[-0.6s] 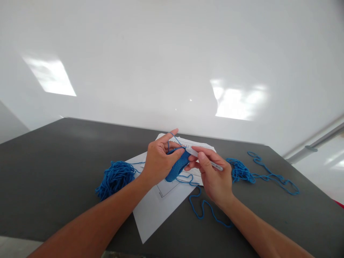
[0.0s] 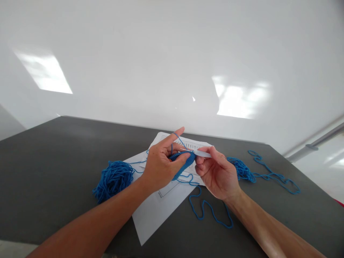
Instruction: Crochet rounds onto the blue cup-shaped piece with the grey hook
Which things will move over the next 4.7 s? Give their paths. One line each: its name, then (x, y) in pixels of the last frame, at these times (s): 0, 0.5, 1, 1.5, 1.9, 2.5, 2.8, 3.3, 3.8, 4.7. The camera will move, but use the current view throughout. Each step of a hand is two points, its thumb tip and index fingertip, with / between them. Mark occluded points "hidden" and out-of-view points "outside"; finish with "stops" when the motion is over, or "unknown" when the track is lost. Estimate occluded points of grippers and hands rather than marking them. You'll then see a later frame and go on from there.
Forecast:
blue cup-shaped crochet piece: (183, 163) (184, 163) (184, 163) (183, 164) (182, 163) (181, 165) (182, 167) (182, 169) (181, 168) (176, 162)
grey crochet hook: (204, 154) (209, 153) (214, 154) (219, 155) (220, 157) (222, 157) (224, 158) (215, 154) (219, 157) (202, 166)
left hand: (189, 154)/(181, 128) (190, 152)/(180, 126) (190, 152)/(180, 125) (186, 153)/(179, 125) (187, 150)/(177, 126) (188, 151)/(178, 127) (188, 155)/(181, 131) (190, 156)/(180, 130) (188, 154)/(175, 128) (183, 149)/(170, 124)
right hand: (211, 148)/(200, 151) (214, 148)/(206, 152) (219, 148)/(211, 151) (221, 151)/(213, 150) (218, 155)/(213, 151) (220, 149)/(211, 153) (218, 147)/(213, 158) (216, 144)/(212, 156) (214, 150)/(212, 153) (193, 163)/(187, 158)

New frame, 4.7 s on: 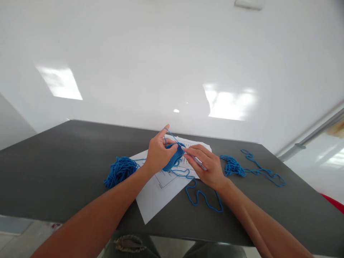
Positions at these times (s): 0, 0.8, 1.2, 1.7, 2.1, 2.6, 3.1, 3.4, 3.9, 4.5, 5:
blue cup-shaped crochet piece: (174, 157) (180, 200) (184, 236) (170, 232) (176, 175) (177, 159) (173, 161) (171, 156) (169, 160) (168, 162) (173, 160)
grey crochet hook: (193, 158) (229, 214) hidden outside (206, 179) (195, 157) (193, 161) (191, 154) (192, 160) (196, 161) (195, 152)
left hand: (179, 146)/(168, 125) (200, 187)/(179, 140) (210, 235)/(183, 157) (201, 234)/(178, 150) (193, 162)/(174, 125) (185, 148)/(172, 129) (184, 148)/(175, 132) (181, 145)/(171, 128) (178, 151)/(169, 131) (176, 155)/(175, 135) (180, 151)/(174, 133)
right hand: (186, 156)/(181, 152) (209, 212)/(196, 187) unknown

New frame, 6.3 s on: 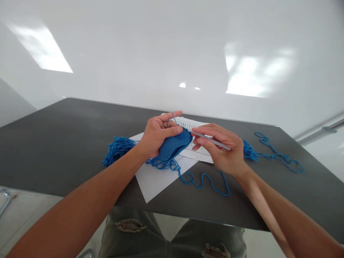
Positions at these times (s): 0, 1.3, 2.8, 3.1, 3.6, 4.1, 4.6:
blue cup-shaped crochet piece: (175, 145) (168, 150) (178, 149) (180, 147) (179, 148) stops
grey crochet hook: (207, 139) (216, 140) (207, 135) (211, 134) (213, 137) (214, 139) (217, 139)
left hand: (187, 129)/(182, 113) (183, 141)/(187, 129) (192, 139)/(191, 125) (194, 138)/(193, 127) (193, 139)/(187, 120) stops
right hand: (196, 141)/(191, 132) (206, 142)/(198, 139) (204, 129)/(196, 130) (209, 127)/(201, 127) (207, 133)/(201, 130) (208, 136)/(203, 132) (209, 136)/(204, 134)

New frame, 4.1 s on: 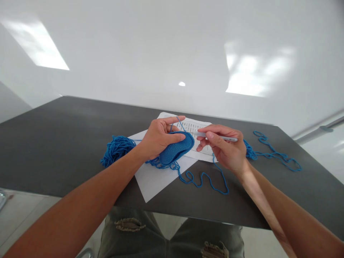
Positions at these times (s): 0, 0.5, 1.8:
blue cup-shaped crochet piece: (176, 148) (175, 147) (175, 139)
grey crochet hook: (212, 136) (215, 137) (198, 136)
left hand: (190, 139)/(185, 118) (189, 137)/(183, 116) (185, 130)/(182, 110)
right hand: (206, 133)/(201, 130) (207, 134)/(202, 132) (190, 134)/(184, 127)

